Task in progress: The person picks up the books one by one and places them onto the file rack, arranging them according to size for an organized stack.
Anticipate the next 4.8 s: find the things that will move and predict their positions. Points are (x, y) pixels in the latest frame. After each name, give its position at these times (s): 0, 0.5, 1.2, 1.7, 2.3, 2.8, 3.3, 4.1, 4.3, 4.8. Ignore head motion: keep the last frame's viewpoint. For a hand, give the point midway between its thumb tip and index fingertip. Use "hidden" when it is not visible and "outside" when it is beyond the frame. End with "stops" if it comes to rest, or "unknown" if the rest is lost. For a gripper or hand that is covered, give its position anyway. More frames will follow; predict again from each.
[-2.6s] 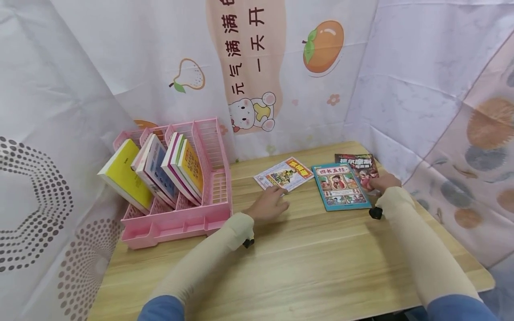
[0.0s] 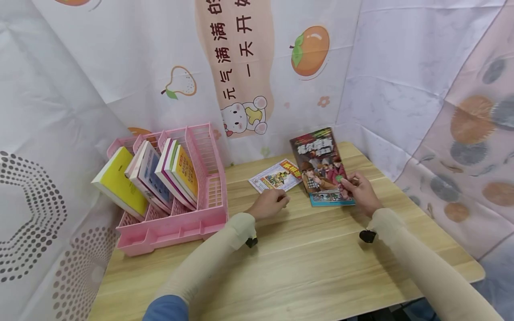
dark red comic book: (320, 161) (295, 177) (292, 185) (298, 178) (285, 168) (269, 158) (252, 155) (222, 155) (214, 155) (197, 156)
left hand: (294, 202) (302, 186) (291, 192) (304, 198) (281, 196) (266, 190) (252, 187) (227, 182) (221, 183) (206, 190)
right hand: (351, 181) (324, 193) (316, 188) (323, 185) (312, 190) (301, 195) (291, 198) (271, 200) (266, 201) (252, 201)

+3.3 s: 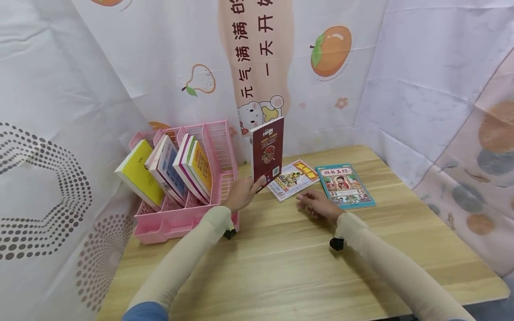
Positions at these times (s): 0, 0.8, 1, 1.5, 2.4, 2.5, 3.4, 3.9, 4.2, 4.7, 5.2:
dark red comic book: (267, 153) (237, 152) (229, 152) (212, 152) (202, 150) (202, 151) (206, 152) (211, 158) (211, 160) (214, 165) (214, 167)
left hand: (266, 185) (242, 179) (236, 180) (221, 186) (215, 188) (214, 187) (217, 180) (217, 176) (221, 177) (222, 181) (229, 173)
right hand: (304, 199) (284, 200) (278, 200) (265, 199) (241, 207) (241, 207) (239, 207) (240, 208) (239, 208) (239, 208) (250, 198)

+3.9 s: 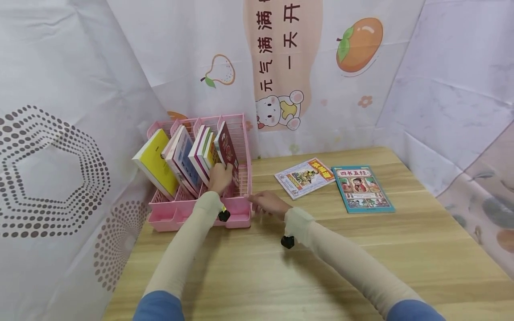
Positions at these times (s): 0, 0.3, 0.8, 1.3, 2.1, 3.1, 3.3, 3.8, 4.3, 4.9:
left hand: (232, 170) (235, 172) (237, 176) (244, 169) (276, 174) (306, 187) (310, 189) (325, 196) (334, 201) (331, 203)
right hand: (254, 204) (253, 204) (252, 204) (264, 195) (291, 187) (330, 184) (336, 184) (358, 188) (382, 195) (382, 208)

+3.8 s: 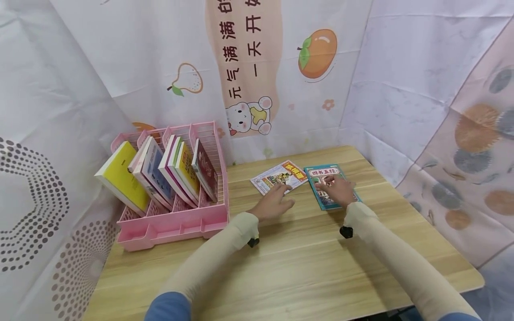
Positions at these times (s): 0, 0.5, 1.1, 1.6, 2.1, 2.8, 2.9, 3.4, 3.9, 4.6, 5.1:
teal picture book: (331, 186) (330, 186) (333, 187) (318, 176) (304, 169) (289, 176) (289, 178) (295, 176) (296, 173) (278, 163) (266, 156)
left hand: (299, 195) (308, 198) (306, 201) (311, 202) (304, 192) (295, 185) (295, 185) (296, 191) (297, 194) (280, 186) (268, 179)
right hand: (328, 184) (350, 189) (351, 201) (333, 181) (309, 178) (304, 199) (305, 198) (317, 192) (317, 191) (301, 197) (290, 198)

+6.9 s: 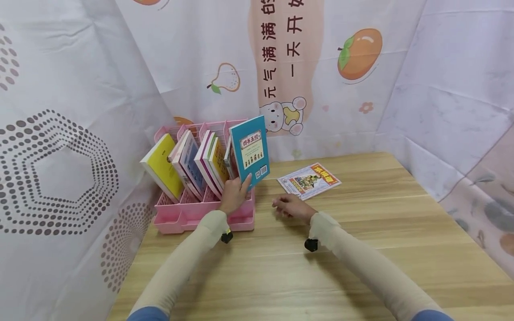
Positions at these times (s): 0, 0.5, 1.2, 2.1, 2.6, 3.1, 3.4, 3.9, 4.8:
teal picture book: (251, 152) (239, 149) (230, 150) (232, 157) (237, 162) (238, 162) (236, 158) (235, 158) (237, 163)
left hand: (256, 175) (247, 173) (239, 177) (235, 181) (245, 177) (243, 178) (241, 177) (244, 177) (243, 170)
right hand: (278, 205) (263, 200) (256, 202) (256, 203) (256, 203) (255, 202) (255, 202) (255, 202) (272, 198)

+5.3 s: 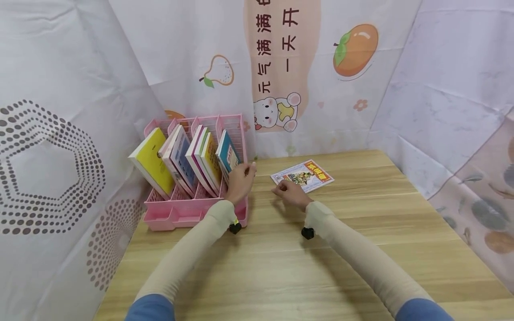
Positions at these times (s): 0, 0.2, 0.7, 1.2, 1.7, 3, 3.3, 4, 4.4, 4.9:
white book with yellow and red title: (302, 177) (302, 177) (303, 179) (302, 178) (302, 178) (302, 182) (304, 182) (316, 175) (310, 176) (306, 177)
left hand: (261, 167) (271, 170) (290, 181) (299, 194) (302, 207) (297, 214) (297, 214) (290, 188) (292, 188) (298, 198)
right hand: (279, 192) (288, 190) (318, 187) (343, 184) (337, 184) (331, 184) (334, 181) (349, 171) (343, 171) (336, 173)

